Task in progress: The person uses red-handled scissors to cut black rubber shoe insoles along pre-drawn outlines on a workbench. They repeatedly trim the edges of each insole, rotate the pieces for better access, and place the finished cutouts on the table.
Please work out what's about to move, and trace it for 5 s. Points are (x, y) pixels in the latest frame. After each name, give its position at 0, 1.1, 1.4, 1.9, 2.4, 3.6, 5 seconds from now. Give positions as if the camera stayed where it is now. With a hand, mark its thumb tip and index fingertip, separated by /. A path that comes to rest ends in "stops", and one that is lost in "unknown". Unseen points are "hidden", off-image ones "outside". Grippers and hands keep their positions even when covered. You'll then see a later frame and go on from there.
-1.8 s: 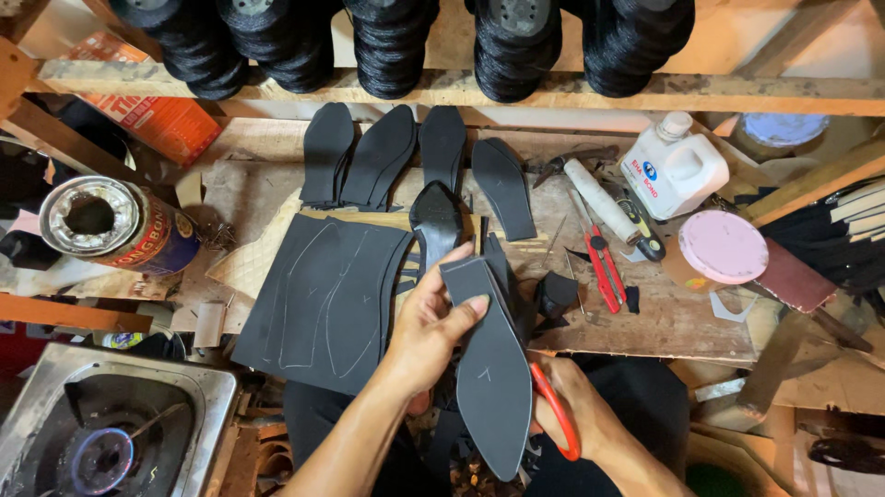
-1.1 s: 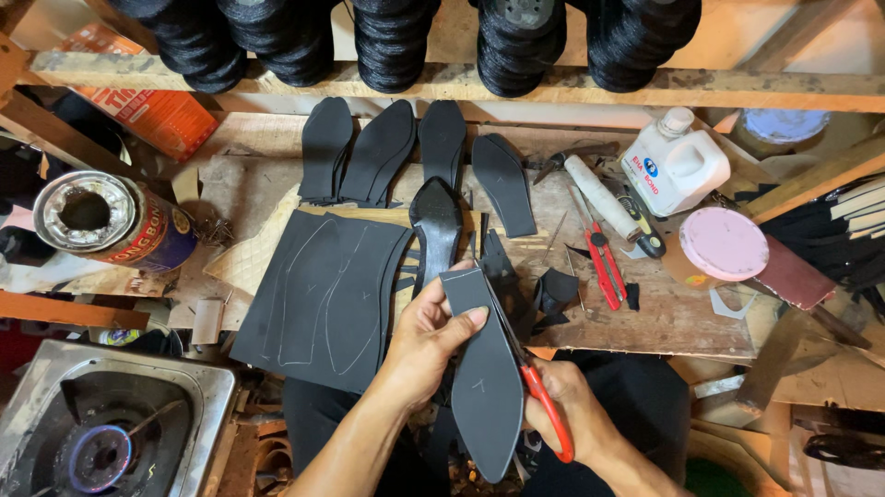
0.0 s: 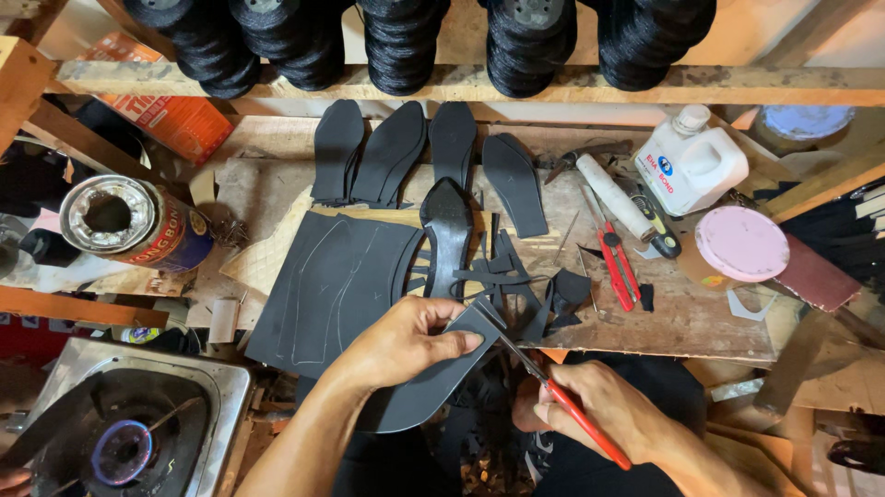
red-handled scissors: (545, 381) (648, 256) (671, 265) (674, 265) (674, 267) (653, 256) (641, 261)
black rubber insole: (429, 373) (499, 277) (503, 186) (518, 180) (512, 170) (516, 183) (516, 183)
black rubber scraps: (506, 280) (506, 280) (506, 280) (506, 280) (506, 280) (506, 280) (546, 340)
left hand: (476, 344)/(486, 336) (443, 243)/(424, 209) (479, 222)/(470, 211) (540, 249)/(538, 227) (541, 238)/(549, 210) (395, 217)/(380, 208) (505, 364)/(527, 313)
right hand: (542, 414)/(555, 406) (621, 269)/(626, 278) (640, 275)/(633, 292) (641, 276)/(633, 290) (642, 275)/(632, 289) (616, 271)/(627, 277) (610, 271)/(625, 275)

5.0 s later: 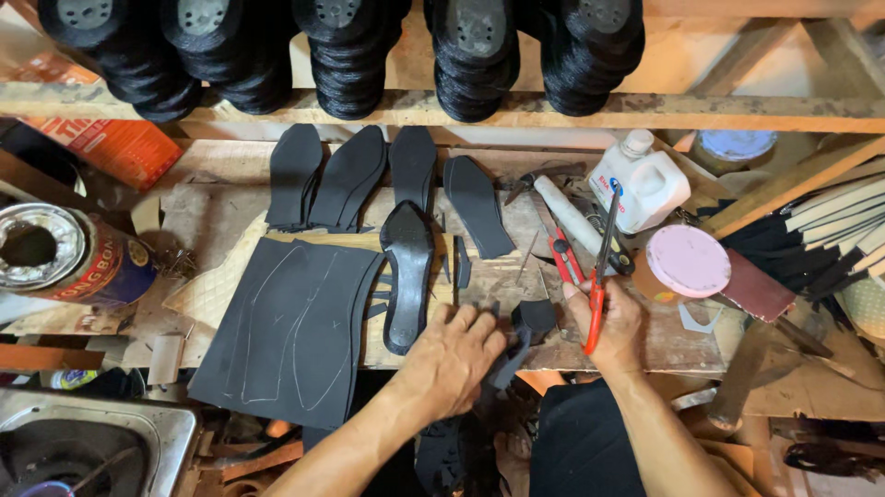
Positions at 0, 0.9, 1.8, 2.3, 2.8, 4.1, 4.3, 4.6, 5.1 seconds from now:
red-handled scissors: (599, 279) (601, 277) (592, 285) (591, 287) (584, 287) (506, 295) (513, 287) (547, 277) (499, 369)
black rubber sheet with insole outlines: (297, 329) (297, 329) (267, 326) (316, 344) (193, 356) (402, 341) (407, 337) (416, 304) (351, 233)
left hand: (470, 389)/(490, 335) (379, 287)/(349, 252) (355, 278)/(349, 250) (305, 293)/(322, 240) (294, 284)/(309, 237) unknown
right hand: (570, 290)/(584, 293) (570, 286)/(584, 292) (558, 290)/(576, 294) (560, 291)/(576, 296) (557, 295)/(572, 294) (485, 330)/(457, 307) (493, 332)/(459, 302) (511, 325)/(481, 291) (485, 396)/(496, 405)

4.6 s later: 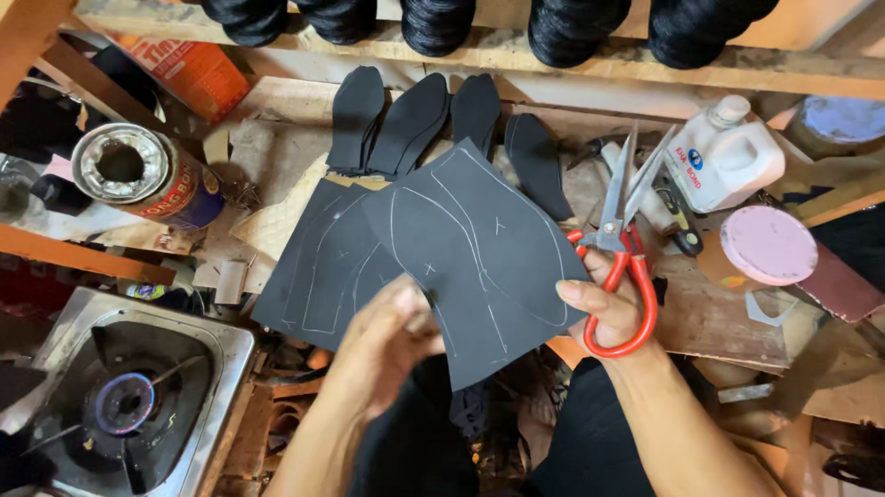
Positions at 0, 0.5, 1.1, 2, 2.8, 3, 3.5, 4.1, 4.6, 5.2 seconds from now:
red-handled scissors: (613, 244) (545, 331) (522, 345) (526, 343) (529, 347) stops
black rubber sheet with insole outlines: (473, 257) (416, 179) (432, 189) (454, 203) (458, 204) (459, 206) (460, 208) (476, 222) (470, 225) (475, 244)
left hand: (419, 300)/(421, 274) (428, 243)/(417, 196) (446, 258)/(437, 212) (466, 269)/(460, 227) (469, 272)/(463, 233) (468, 272)/(462, 236) (470, 272)/(462, 236) (484, 293)/(477, 252) (478, 282)/(468, 241) (480, 287)/(467, 248)
right hand: (568, 289)/(538, 252) (528, 356)/(536, 366) (513, 375)/(526, 381) (515, 372)/(529, 378) (520, 377)/(540, 390) (522, 378)/(542, 392) (520, 378)/(544, 394) (514, 368)/(530, 380) (516, 373)/(539, 390) (509, 369)/(515, 375)

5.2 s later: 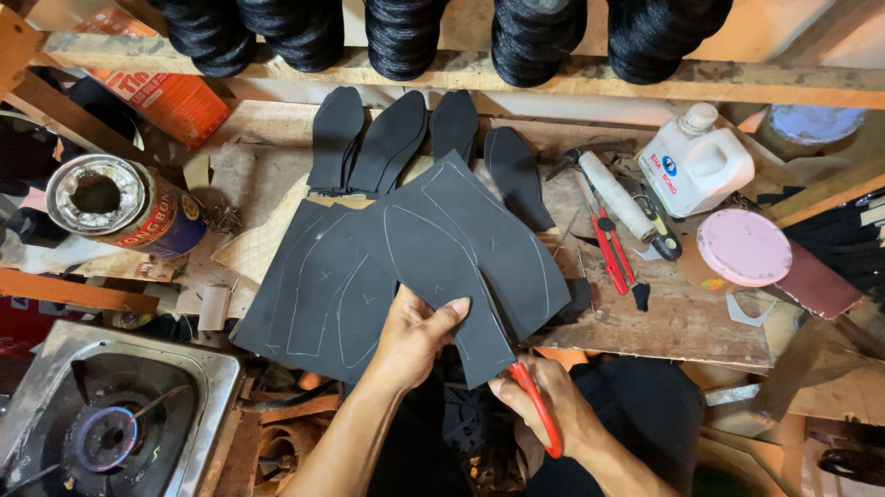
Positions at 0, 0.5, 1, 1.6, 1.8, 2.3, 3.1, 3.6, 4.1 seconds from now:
black rubber sheet with insole outlines: (456, 260) (456, 263) (459, 267) (461, 280) (462, 282) (464, 287) (464, 293) stops
right hand: (496, 384)/(503, 388) (503, 388)/(518, 400) (505, 387)/(521, 404) (492, 374)/(509, 398) (491, 381)/(511, 404) (515, 402)/(526, 427) (488, 383)/(500, 406) (495, 389)/(504, 409) (504, 388)/(504, 406)

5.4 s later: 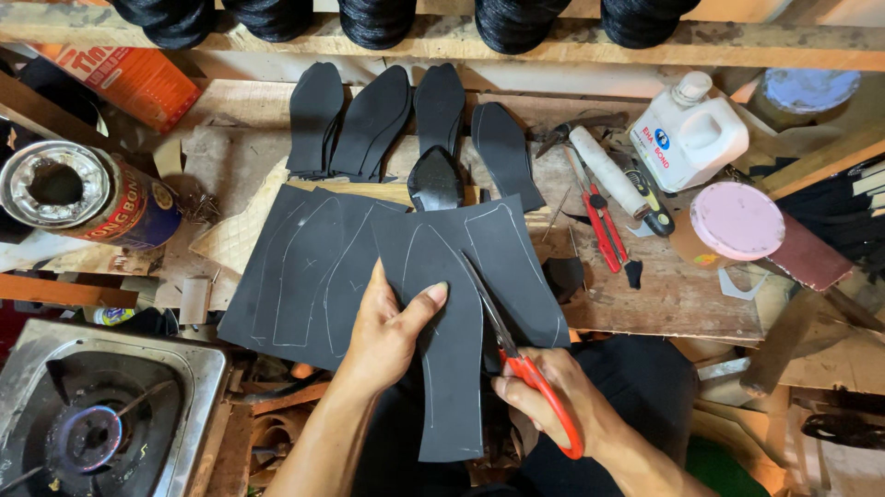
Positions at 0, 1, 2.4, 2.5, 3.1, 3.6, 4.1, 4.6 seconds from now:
red-handled scissors: (513, 355) (508, 343) (498, 303) (492, 298) (498, 319) (506, 325) (511, 334) (515, 337)
black rubber sheet with insole outlines: (456, 311) (454, 331) (438, 318) (434, 313) (439, 312) (444, 318) (445, 324) (450, 331)
left hand: (441, 288)/(426, 246) (451, 301)/(443, 255) (444, 288)/(443, 237) (439, 280)/(438, 236) (441, 269)/(442, 237) (446, 275)/(449, 254) (450, 281)/(454, 261) (453, 284)/(457, 257)
right hand: (501, 381)/(516, 398) (495, 368)/(507, 380) (488, 327)/(503, 344) (482, 320)/(497, 333) (482, 344)/(489, 343) (489, 347)/(499, 356) (493, 356)/(503, 361) (498, 361)/(516, 377)

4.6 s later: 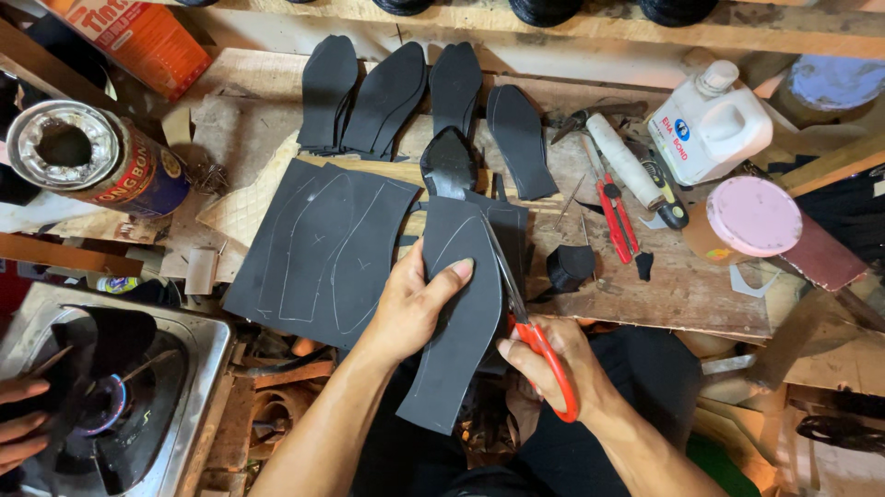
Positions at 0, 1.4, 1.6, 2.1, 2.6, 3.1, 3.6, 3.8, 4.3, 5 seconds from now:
red-handled scissors: (523, 322) (526, 317) (536, 326) (567, 322) (525, 321) (520, 328) (538, 348) (543, 356) (550, 367) (535, 360)
black rubber sheet with insole outlines: (459, 312) (451, 345) (443, 353) (429, 344) (406, 272) (391, 277) (402, 262) (408, 258) (415, 260) (429, 266)
left hand: (464, 265)/(469, 238) (471, 304)/(481, 280) (469, 315)/(479, 294) (439, 300)/(468, 287) (472, 267)/(464, 248) (464, 280)/(455, 259) (471, 289)/(468, 271) (474, 292)/(474, 276) (477, 301)/(478, 280) (487, 320)/(487, 297)
right hand: (504, 345)/(521, 362) (515, 350)/(523, 355) (530, 365)/(536, 365) (559, 361)/(569, 369) (505, 346)/(511, 359) (509, 361)/(512, 363) (530, 382)/(537, 385) (533, 386)/(546, 388) (539, 394)/(567, 403) (522, 387)/(538, 397)

